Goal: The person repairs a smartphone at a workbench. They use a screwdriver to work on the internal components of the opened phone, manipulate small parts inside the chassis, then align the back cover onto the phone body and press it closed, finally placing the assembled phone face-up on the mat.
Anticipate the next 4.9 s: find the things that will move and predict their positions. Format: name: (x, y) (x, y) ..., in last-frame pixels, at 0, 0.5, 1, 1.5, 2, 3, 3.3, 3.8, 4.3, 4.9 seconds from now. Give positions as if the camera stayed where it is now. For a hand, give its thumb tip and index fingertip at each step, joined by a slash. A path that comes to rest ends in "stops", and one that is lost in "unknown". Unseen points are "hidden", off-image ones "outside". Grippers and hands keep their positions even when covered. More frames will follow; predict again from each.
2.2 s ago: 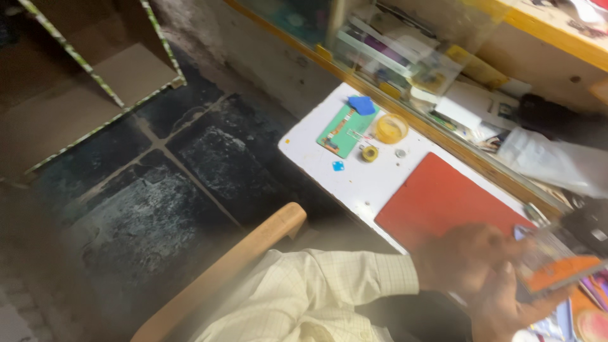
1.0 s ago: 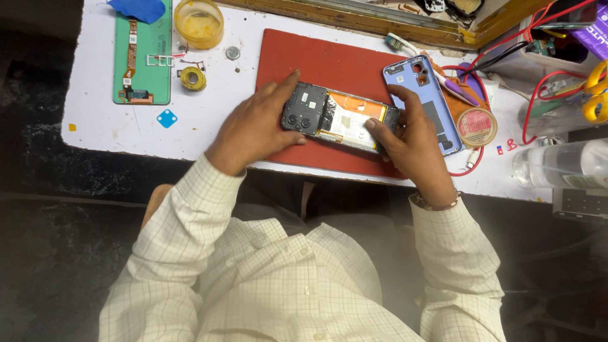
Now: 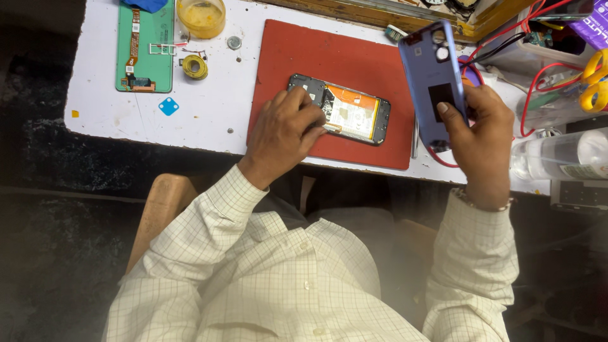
smartphone with cracked black screen: (339, 110) (326, 119) (324, 118) (320, 117) (335, 105) (348, 81) (349, 82) (348, 83) (347, 83) (342, 84)
blue phone back cover: (433, 85) (357, 110) (337, 111) (346, 102) (349, 97) (358, 69) (360, 59) (358, 66) (350, 65) (341, 77)
left hand: (324, 133)/(317, 123) (321, 131)/(323, 125) (296, 128)/(300, 121) (305, 130)/(287, 68) (315, 115)/(308, 39) (338, 87)/(325, 72) (345, 88)/(331, 62) (345, 87)/(339, 75) (343, 89)/(316, 69) (342, 91)/(332, 64)
right hand: (438, 108)/(446, 81) (362, 143)/(368, 95) (345, 150)/(350, 103) (353, 140)/(361, 90) (360, 126)/(361, 87) (372, 86)/(366, 78) (374, 77)/(372, 76) (365, 92)/(366, 64) (364, 88)/(361, 62) (356, 100)/(348, 72)

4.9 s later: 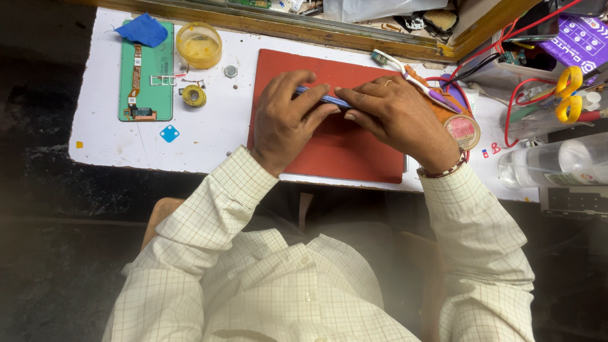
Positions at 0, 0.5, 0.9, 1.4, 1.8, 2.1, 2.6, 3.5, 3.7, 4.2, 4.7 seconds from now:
smartphone with cracked black screen: (334, 105) (335, 106) (326, 103) (330, 92) (336, 95) (339, 93) (340, 94) (351, 94) (437, 45) (573, 66) (366, 125)
blue phone back cover: (333, 100) (335, 101) (326, 100) (330, 83) (344, 84) (344, 83) (344, 84) (355, 83) (455, 39) (595, 68) (366, 124)
left hand: (334, 111)/(324, 87) (335, 112)/(325, 93) (309, 106)/(309, 87) (319, 92)/(319, 71) (332, 87)/(348, 69) (329, 87)/(341, 78) (322, 87)/(335, 82) (335, 77)/(325, 53) (303, 41)/(275, 9) (330, 78)/(311, 30) (349, 131)/(367, 111)
right hand: (348, 119)/(339, 93) (344, 119)/(342, 96) (344, 116)/(345, 101) (345, 97)/(351, 87) (351, 97)/(352, 72) (354, 98)/(355, 80) (353, 95)/(359, 84) (379, 111)/(387, 100) (451, 99)/(468, 105) (555, 116)/(588, 130) (376, 137)/(390, 114)

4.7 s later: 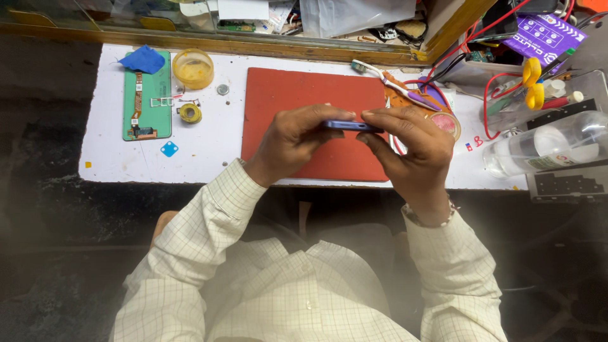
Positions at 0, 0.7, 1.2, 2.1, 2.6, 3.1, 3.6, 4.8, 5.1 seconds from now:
smartphone with cracked black screen: (350, 126) (338, 125) (331, 131) (345, 133) (343, 133) (357, 130) (360, 126) (353, 105) (368, 103)
blue phone back cover: (350, 125) (338, 123) (331, 125) (347, 128) (345, 127) (359, 128) (361, 124) (351, 79) (352, 90)
left hand: (335, 134)/(348, 114) (323, 133)/(334, 116) (320, 139)/(318, 121) (320, 131)/(318, 121) (317, 128)/(313, 119) (345, 133)/(345, 114) (340, 132)/(339, 113) (331, 112)/(331, 99) (272, 93)/(265, 73)
right hand: (359, 137)/(369, 113) (350, 137)/(358, 113) (350, 137)/(347, 122) (368, 141)/(372, 126) (375, 146)/(378, 132) (380, 141)/(389, 128) (380, 134)/(389, 119) (358, 144)/(381, 103) (363, 131)/(365, 103)

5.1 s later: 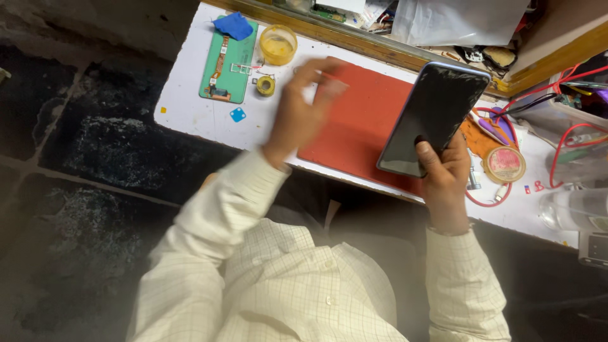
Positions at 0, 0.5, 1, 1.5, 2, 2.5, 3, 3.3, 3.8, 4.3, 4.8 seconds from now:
smartphone with cracked black screen: (433, 120) (417, 133) (429, 135) (420, 140) (418, 138) (414, 138) (422, 141) (422, 146) (419, 149) (424, 135) (377, 133)
blue phone back cover: (424, 103) (419, 120) (414, 134) (404, 139) (401, 138) (404, 140) (408, 142) (413, 149) (410, 151) hidden hidden
small white SIM tray: (240, 68) (239, 71) (299, 77) (412, 109) (406, 109) (397, 109) (416, 109) (418, 118) hidden hidden hidden
left hand: (342, 86)/(342, 66) (246, 75)/(237, 60) (292, 77)/(290, 72) (401, 108)/(393, 109) (396, 106)/(388, 109) (392, 106)/(382, 107) (406, 104)/(404, 90) (407, 124)/(422, 75) (410, 122)/(427, 82) (363, 125)/(371, 118) (316, 137)/(315, 132)
right hand: (421, 146)/(430, 119) (421, 148)/(416, 126) (440, 148)/(429, 118) (434, 152)/(422, 124) (429, 152)/(423, 123) (420, 155)/(422, 120) (436, 153)/(421, 124) (437, 156)/(411, 130) (436, 158)/(408, 131) (429, 150)/(433, 120) (383, 146)/(392, 116)

